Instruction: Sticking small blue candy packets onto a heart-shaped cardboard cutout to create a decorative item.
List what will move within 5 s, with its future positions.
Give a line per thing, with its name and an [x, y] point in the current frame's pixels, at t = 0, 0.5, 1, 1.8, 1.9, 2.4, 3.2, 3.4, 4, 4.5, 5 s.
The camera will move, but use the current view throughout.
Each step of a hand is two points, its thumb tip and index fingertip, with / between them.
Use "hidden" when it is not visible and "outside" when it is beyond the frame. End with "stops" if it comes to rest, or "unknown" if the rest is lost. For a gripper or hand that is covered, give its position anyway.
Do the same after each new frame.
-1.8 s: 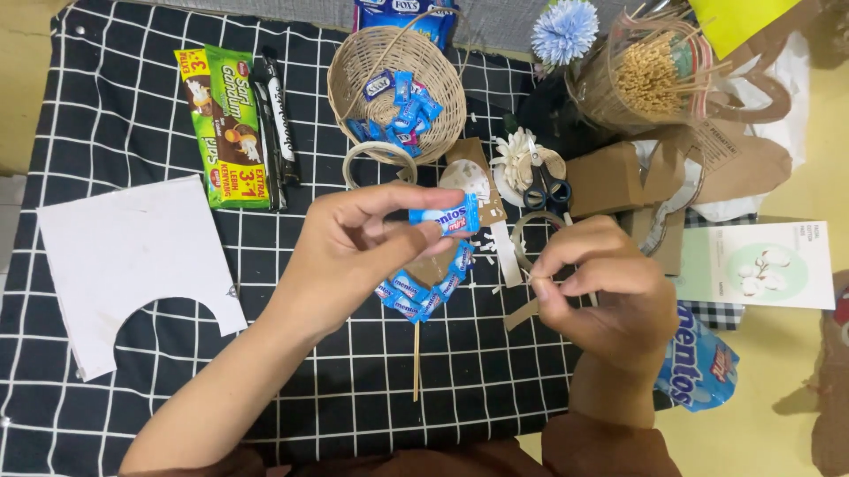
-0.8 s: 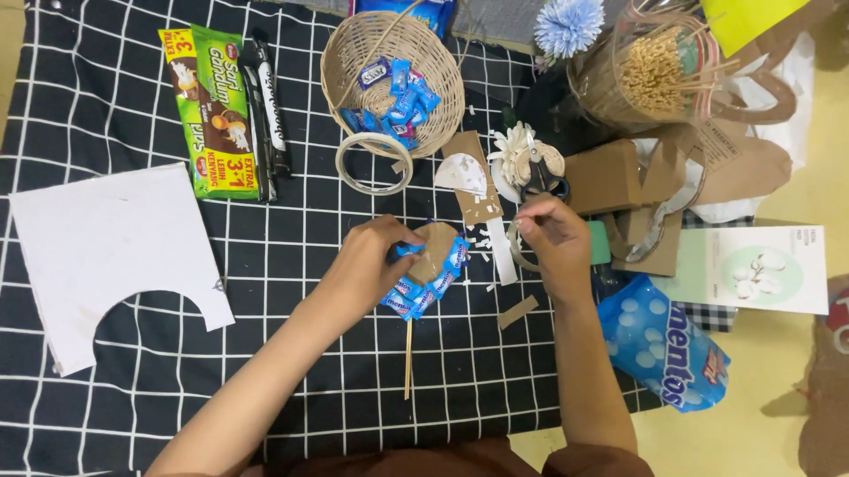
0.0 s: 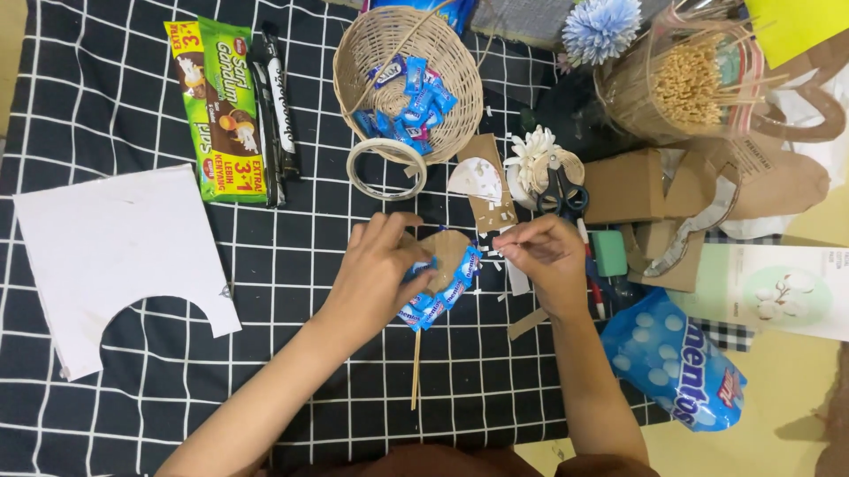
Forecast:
small blue Mentos candy packet: [422, 268] [432, 263] [442, 258] [421, 261] stops
small piece of double-sided tape: [495, 248] [478, 268] [482, 261] [463, 276] [464, 277] [462, 279] [462, 274] [454, 270] [425, 248] [405, 230] [446, 258]
left hand: [426, 274]/[425, 263] [440, 270]/[439, 270] [433, 265]/[437, 263] [461, 291]/[465, 278] [462, 293]/[468, 285] [462, 294]/[465, 284] [453, 281]/[458, 278] [444, 271]/[459, 266] [419, 250]/[429, 242] [408, 233]/[406, 217] [439, 271]/[420, 231]
right hand: [502, 246]/[520, 240] [468, 273]/[486, 255] [475, 265]/[491, 251] [461, 274]/[465, 258] [460, 281]/[469, 260] [461, 283]/[462, 257] [482, 276]/[475, 242] [464, 281]/[475, 258] [443, 199]/[435, 190] [442, 193]/[440, 192] [451, 263]/[456, 250]

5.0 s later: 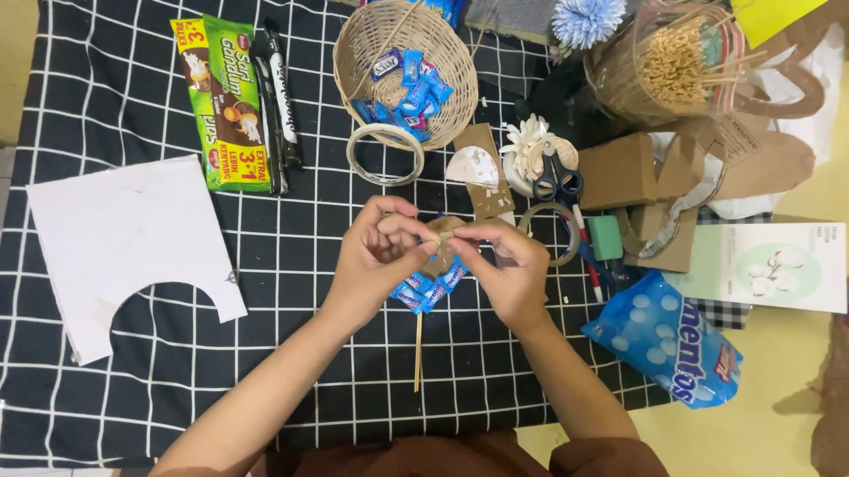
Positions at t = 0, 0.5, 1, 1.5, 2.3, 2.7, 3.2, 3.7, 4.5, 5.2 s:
black-handled scissors: [556, 175] [556, 175] [556, 175] [556, 175] [556, 175] [556, 175] [556, 175] [559, 188] [529, 195] [528, 210]
white double-sided tape roll: [385, 155] [385, 155] [385, 155] [385, 155] [385, 155] [385, 155] [392, 158] [401, 162] stops
small piece of double-sided tape: [444, 238] [439, 254] [445, 253] [444, 256] hidden hidden hidden hidden hidden hidden
left hand: [437, 251]/[418, 213] [444, 262]/[423, 221] [443, 264]/[432, 219] [443, 267]/[438, 223] [414, 246]/[430, 230] [373, 193]/[390, 175] [357, 150]/[379, 129] [380, 152]/[393, 143] [387, 158]/[393, 148] [389, 158]/[393, 147]
right hand: [449, 243]/[453, 230] [446, 256]/[440, 245] [453, 256]/[446, 247] [450, 257]/[444, 250] [489, 213]/[475, 201] [486, 218]/[470, 210] [525, 195]/[522, 176] [555, 202]/[569, 181] [514, 219]/[558, 173] [526, 242]/[558, 186]

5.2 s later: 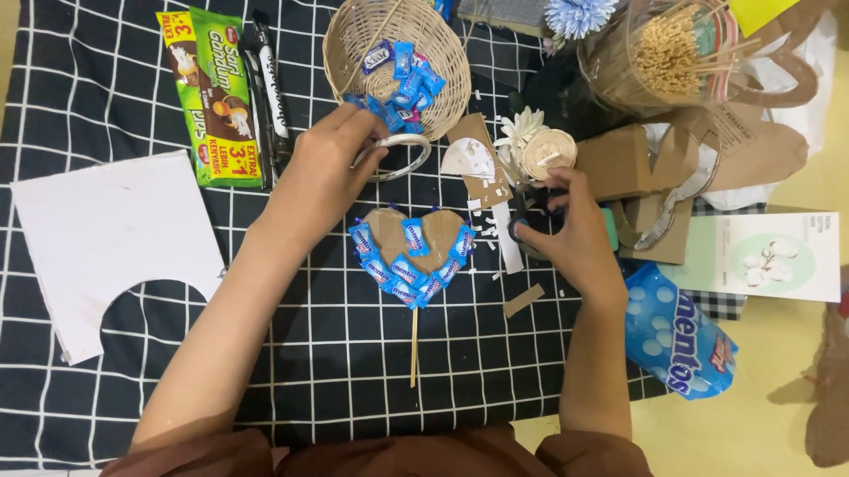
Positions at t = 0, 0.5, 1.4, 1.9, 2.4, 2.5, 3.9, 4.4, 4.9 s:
small blue Mentos candy packet: [415, 237] [415, 237] [415, 237] [415, 237] [415, 237] [415, 237] [434, 234] [425, 236] [416, 250]
black-handled scissors: [521, 201] [450, 201] [443, 191] [495, 172] [545, 195] stops
left hand: [380, 150]/[384, 138] [390, 159]/[399, 147] [390, 161]/[404, 149] [378, 151]/[396, 133] [414, 187]/[403, 183] [410, 192]/[398, 192] [423, 247]/[427, 240] [417, 243]/[420, 242] [410, 253]/[413, 233]
right hand: [520, 234]/[551, 176] [449, 240]/[473, 185] [456, 218]/[452, 163] [499, 196]/[513, 156] [543, 212]/[542, 197] [544, 206]/[544, 189] [440, 244]/[442, 226] [429, 248]/[430, 226] [441, 243]/[420, 238]

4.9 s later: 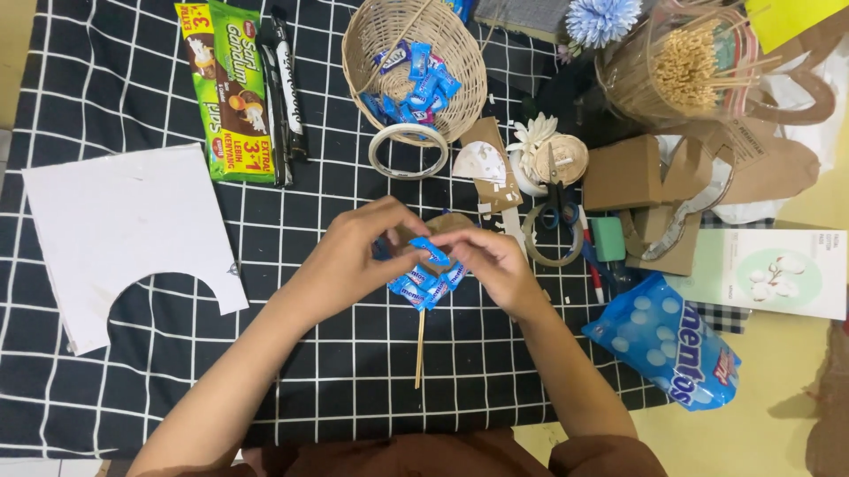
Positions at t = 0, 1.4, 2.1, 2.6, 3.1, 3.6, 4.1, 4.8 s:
small blue Mentos candy packet: [428, 252] [446, 246] stops
left hand: [424, 255]/[428, 235] [445, 261]/[434, 278] [447, 264]/[435, 281] [446, 265]/[434, 282] [447, 265]/[440, 286] [447, 267]/[438, 288] [450, 266]/[442, 280] [448, 268]/[446, 282]
right hand: [453, 246]/[432, 240] [453, 252]/[460, 247] [455, 250]/[468, 244] [464, 253]/[487, 225] [453, 257]/[488, 231] [458, 256]/[499, 224] [451, 260]/[494, 233] [460, 254]/[502, 220]

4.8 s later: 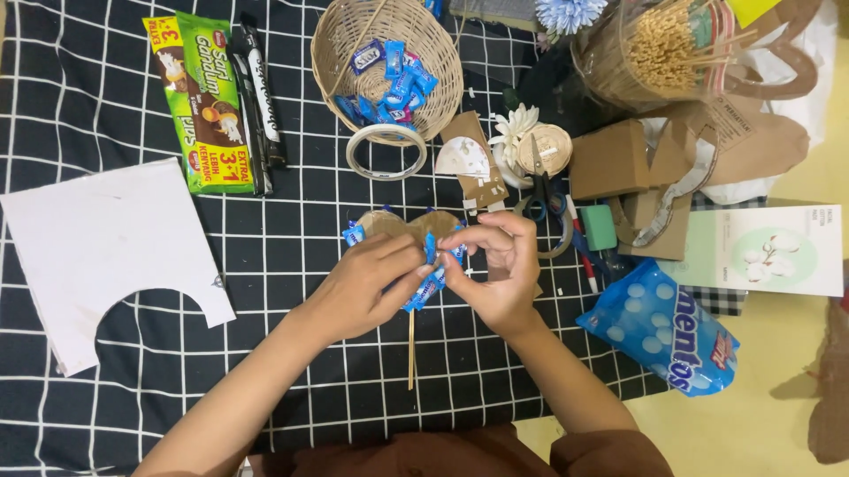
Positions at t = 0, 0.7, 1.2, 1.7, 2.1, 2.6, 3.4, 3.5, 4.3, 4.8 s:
small blue Mentos candy packet: [430, 248] [420, 252] [407, 245] [419, 244] [426, 244] [422, 247] [438, 250] [433, 256] [435, 262] [430, 268]
left hand: [429, 269]/[429, 283] [417, 257]/[410, 279] [400, 237]/[397, 272] [419, 257]/[410, 249] [428, 263]/[429, 237] [413, 240]/[416, 230] [409, 244]/[400, 230] [410, 248]/[406, 230] [420, 265]/[430, 261] [433, 280]/[437, 264]
right hand: [441, 254]/[480, 217] [508, 199]/[525, 167] [522, 189]/[504, 174] [452, 249]/[468, 209] [442, 245]/[457, 210] [446, 239]/[449, 212] [458, 244]/[471, 198] [452, 251]/[460, 205] [445, 258]/[443, 217] [445, 254]/[432, 226]

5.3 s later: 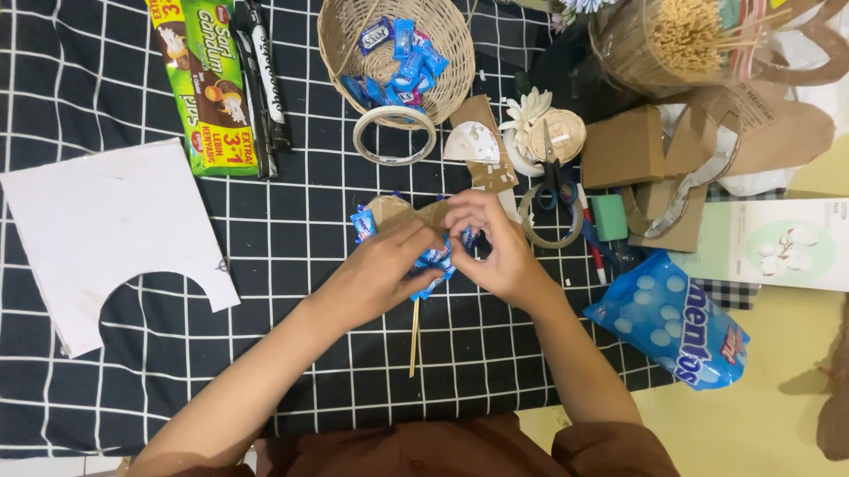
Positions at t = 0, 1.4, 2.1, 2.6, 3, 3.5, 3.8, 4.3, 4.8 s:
left hand: [441, 270]/[445, 247] [434, 253]/[439, 249] [432, 258]/[436, 252] [402, 229]/[417, 234] [401, 227]/[417, 238] [422, 262]/[448, 263] [430, 273]/[441, 278] [432, 275]/[443, 279] [395, 209]/[405, 188]
right hand: [450, 243]/[447, 202] [453, 244]/[440, 218] [476, 222]/[464, 219] [472, 225]/[441, 241] [493, 210]/[453, 227] [496, 195]/[453, 213] [501, 203]/[454, 233] [506, 208]/[453, 238] [512, 169]/[492, 159]

